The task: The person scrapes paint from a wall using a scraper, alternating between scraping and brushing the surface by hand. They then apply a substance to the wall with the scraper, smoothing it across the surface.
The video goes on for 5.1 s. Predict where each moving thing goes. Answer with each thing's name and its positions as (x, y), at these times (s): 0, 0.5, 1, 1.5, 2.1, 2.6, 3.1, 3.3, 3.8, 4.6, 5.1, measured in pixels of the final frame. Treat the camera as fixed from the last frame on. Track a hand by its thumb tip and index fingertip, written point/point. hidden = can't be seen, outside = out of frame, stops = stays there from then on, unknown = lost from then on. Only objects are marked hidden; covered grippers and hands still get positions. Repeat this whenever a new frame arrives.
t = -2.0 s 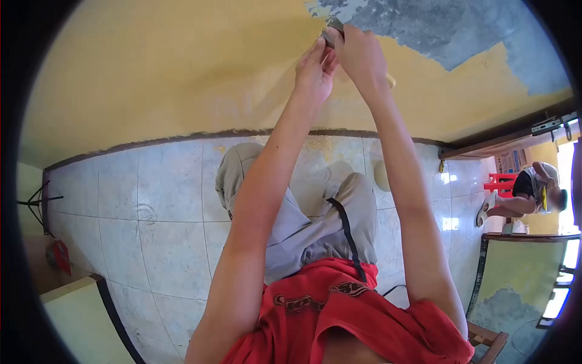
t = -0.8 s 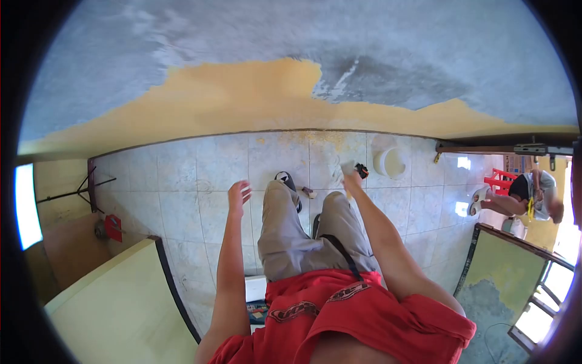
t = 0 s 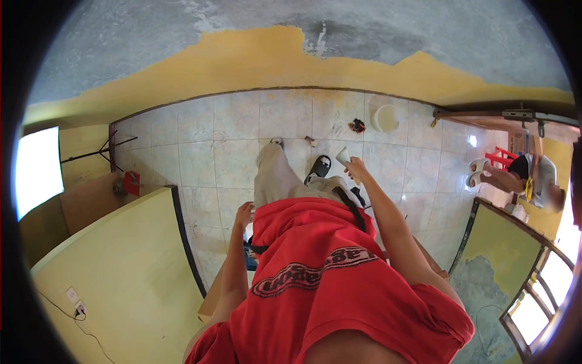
metal scraper with yellow handle: (345, 159) (363, 180) (353, 174) (375, 149) (316, 47) (310, 37) stops
left hand: (251, 204)/(256, 202) (232, 192)/(237, 190) (214, 144)/(220, 144) (243, 182)/(247, 184) (311, 51)/(322, 47) (307, 41)/(314, 39) (305, 43)/(310, 40) (303, 43)/(307, 41) (303, 40)/(308, 36) (306, 40)/(310, 38) (308, 40)/(311, 36)
right hand: (345, 163)/(346, 164) (362, 183)/(362, 187) (352, 177)/(353, 180) (372, 152)/(374, 156) (315, 47)/(322, 49) (310, 41)/(317, 43) (306, 41)/(313, 45) (304, 40)/(310, 46) (304, 39)/(313, 43) (305, 38)/(311, 42) (308, 37)/(316, 41)

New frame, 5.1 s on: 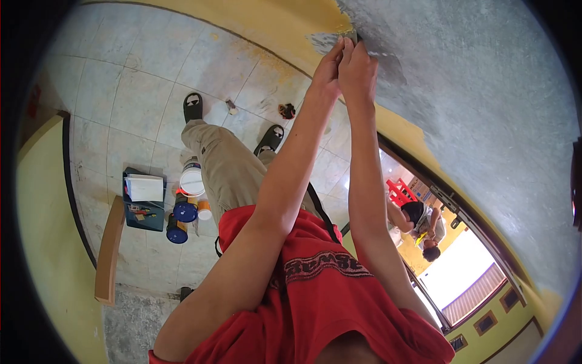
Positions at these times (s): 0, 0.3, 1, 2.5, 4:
metal scraper with yellow handle: (350, 38) (350, 39) (346, 38) (293, 69) (340, 69)
left hand: (340, 40)/(349, 40) (339, 38)/(346, 41) (338, 40)/(347, 41) (86, 199)/(91, 194) (289, 69)/(297, 71)
right hand: (349, 44)/(352, 54) (345, 43)/(349, 52) (340, 39)/(342, 50) (285, 64)/(278, 67) (339, 78)/(337, 76)

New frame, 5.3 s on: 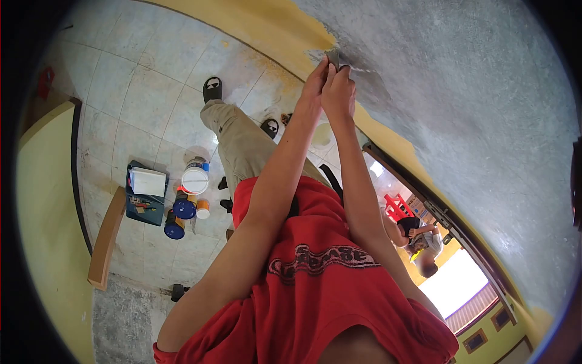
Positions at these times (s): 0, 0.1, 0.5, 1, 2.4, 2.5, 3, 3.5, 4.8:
metal scraper with yellow handle: (334, 60) (333, 60) (333, 59) (333, 60) (333, 56) (334, 53) (330, 48) (328, 48) (289, 113)
left hand: (322, 55)/(332, 61) (321, 54)/(331, 60) (325, 56)/(334, 60) (318, 56)/(330, 64) (327, 55)/(336, 59) (327, 54)/(337, 58) (323, 50)/(334, 51) (326, 51)/(336, 54) (107, 173)/(113, 171)
right hand: (331, 66)/(339, 77) (329, 66)/(336, 76) (329, 65)/(335, 73) (329, 67)/(329, 73) (328, 57)/(330, 67) (332, 58)/(333, 69) (326, 52)/(330, 63) (323, 52)/(326, 64) (290, 102)/(282, 112)

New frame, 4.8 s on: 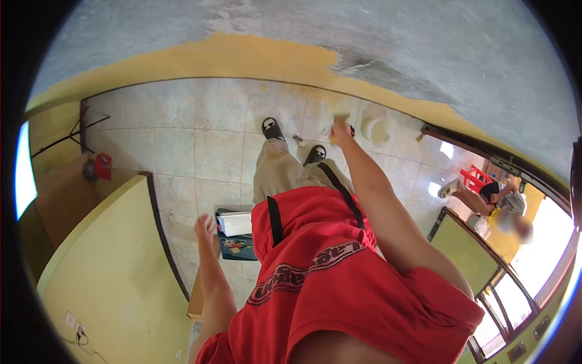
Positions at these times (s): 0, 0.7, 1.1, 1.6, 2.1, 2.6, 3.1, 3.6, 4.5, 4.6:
metal scraper with yellow handle: (339, 123) (371, 179) (363, 153) (351, 139) (357, 94) (343, 85) (341, 111) (362, 132) (379, 187) (371, 195)
left hand: (200, 216)/(204, 213) (279, 185)/(280, 182) (272, 209)/(271, 209) (255, 203)/(254, 197) (238, 121)/(241, 124) (291, 72)/(300, 70) (317, 95)/(334, 75) (357, 132)/(376, 109) (177, 143)/(177, 149) (177, 157)/(176, 155)
right hand: (336, 114)/(333, 124) (369, 180)/(366, 181) (361, 157)/(359, 160) (350, 144)/(353, 145) (358, 101)/(357, 102) (349, 104)/(348, 66) (352, 128)/(346, 93) (367, 143)/(376, 115) (373, 186)/(373, 190) (369, 193)/(368, 197)

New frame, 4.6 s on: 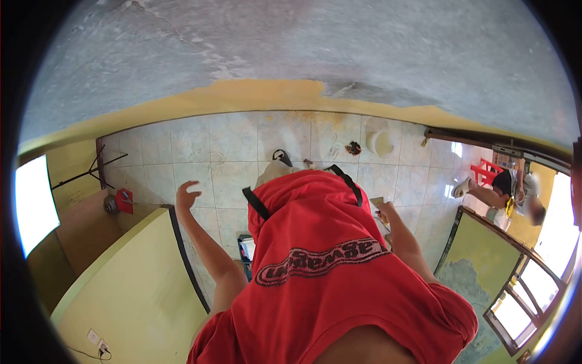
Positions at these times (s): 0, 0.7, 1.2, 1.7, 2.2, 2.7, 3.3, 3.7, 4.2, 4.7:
metal scraper with yellow handle: (379, 205) (340, 150) (382, 206) (339, 127) (330, 97) (334, 93) (333, 92) (331, 92) (324, 98) (329, 93)
left hand: (198, 187)/(197, 186) (212, 179)/(220, 189) (271, 209)/(277, 207) (327, 130)/(341, 128) (329, 99)/(340, 93) (330, 97)/(338, 91) (331, 99)/(337, 94) (326, 98)/(331, 93) (319, 101)/(327, 97) (329, 98)/(335, 96)
right hand: (377, 203)/(376, 206) (340, 154)/(346, 152) (378, 204)/(377, 207) (343, 128)/(344, 128) (329, 98)/(335, 98) (333, 98)/(339, 97) (331, 97)/(337, 98) (331, 95)/(336, 97) (324, 102)/(328, 105) (328, 97)/(333, 100)

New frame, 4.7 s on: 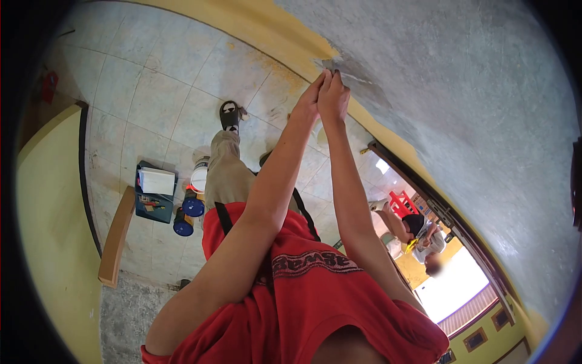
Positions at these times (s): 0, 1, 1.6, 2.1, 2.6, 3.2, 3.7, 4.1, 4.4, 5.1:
metal scraper with yellow handle: (329, 67) (330, 66) (313, 80) (297, 130) (289, 139) (316, 160) (306, 182) (308, 197) (282, 208) (260, 129)
left hand: (323, 71)/(331, 73) (323, 68)/(332, 68) (279, 82)/(283, 84) (123, 215)/(126, 211) (156, 198)/(159, 190) (161, 167)/(164, 175) (176, 231)/(193, 223) (193, 189)/(192, 192) (205, 177)/(192, 176) (230, 122)/(227, 126)
right hand: (328, 72)/(329, 79) (327, 69)/(326, 78) (309, 86)/(312, 92) (291, 134)/(291, 133) (288, 136)/(289, 142) (319, 163)/(314, 163) (308, 180)/(304, 184) (309, 195)/(306, 199) (282, 206)/(280, 211) (257, 132)/(254, 134)

